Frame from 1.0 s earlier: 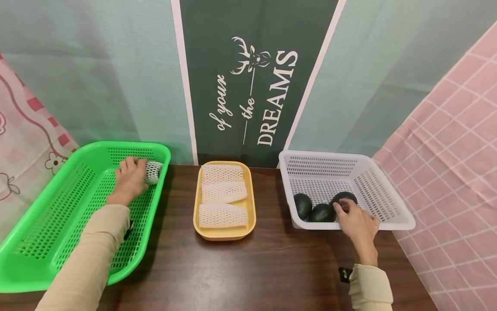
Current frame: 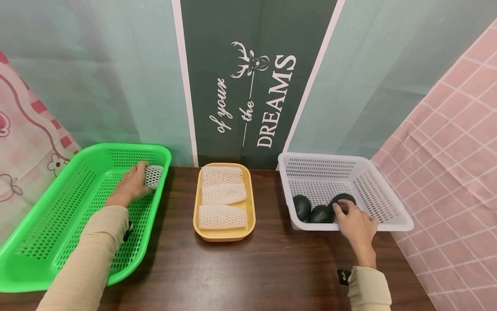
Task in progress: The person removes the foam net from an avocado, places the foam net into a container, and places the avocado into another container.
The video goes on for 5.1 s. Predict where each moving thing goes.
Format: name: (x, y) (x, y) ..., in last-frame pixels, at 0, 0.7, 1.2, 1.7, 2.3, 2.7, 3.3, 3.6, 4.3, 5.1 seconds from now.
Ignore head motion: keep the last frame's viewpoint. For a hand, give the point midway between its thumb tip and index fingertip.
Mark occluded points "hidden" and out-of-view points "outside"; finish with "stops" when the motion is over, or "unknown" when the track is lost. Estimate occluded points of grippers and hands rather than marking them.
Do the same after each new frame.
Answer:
white foam net sleeve: (153, 176) (150, 177) (151, 170) (157, 170) (187, 190) (203, 214) (225, 251) (232, 259) (233, 267) (228, 269)
dark green avocado: (151, 176) (148, 177) (149, 170) (155, 170) (185, 190) (201, 213) (223, 250) (230, 259) (231, 266) (227, 268)
left hand: (151, 177) (149, 178) (149, 173) (154, 172) (185, 193) (201, 216) (224, 251) (231, 263) (237, 270) (229, 268)
right hand: (345, 203) (303, 208) (297, 209) stops

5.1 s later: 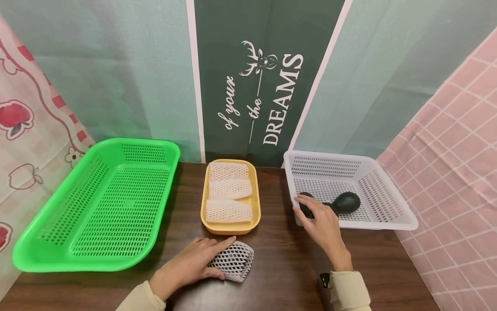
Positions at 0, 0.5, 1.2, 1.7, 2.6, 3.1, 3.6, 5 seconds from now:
white foam net sleeve: (234, 261) (230, 260) (228, 255) (227, 255) (225, 256) (222, 251) (228, 241) (234, 209)
dark green avocado: (232, 259) (231, 258) (231, 254) (234, 255) (239, 256) (249, 248) (276, 226) (357, 204)
left hand: (234, 260) (230, 259) (227, 259) (225, 263) (225, 264) (224, 256) (218, 239) (224, 209)
right hand: (301, 205) (302, 209) (271, 234) (245, 258) (236, 259) (248, 253) (281, 230) (366, 206)

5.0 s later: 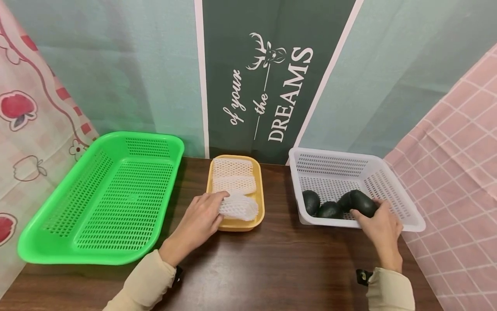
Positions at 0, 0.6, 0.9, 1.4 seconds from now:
dark green avocado: (363, 204) (356, 206) (349, 204) (344, 201)
dark green avocado: (346, 200) (349, 194) (343, 188) (340, 185)
left hand: (229, 206) (236, 211) (235, 215) (239, 217)
right hand: (373, 206) (366, 207) stops

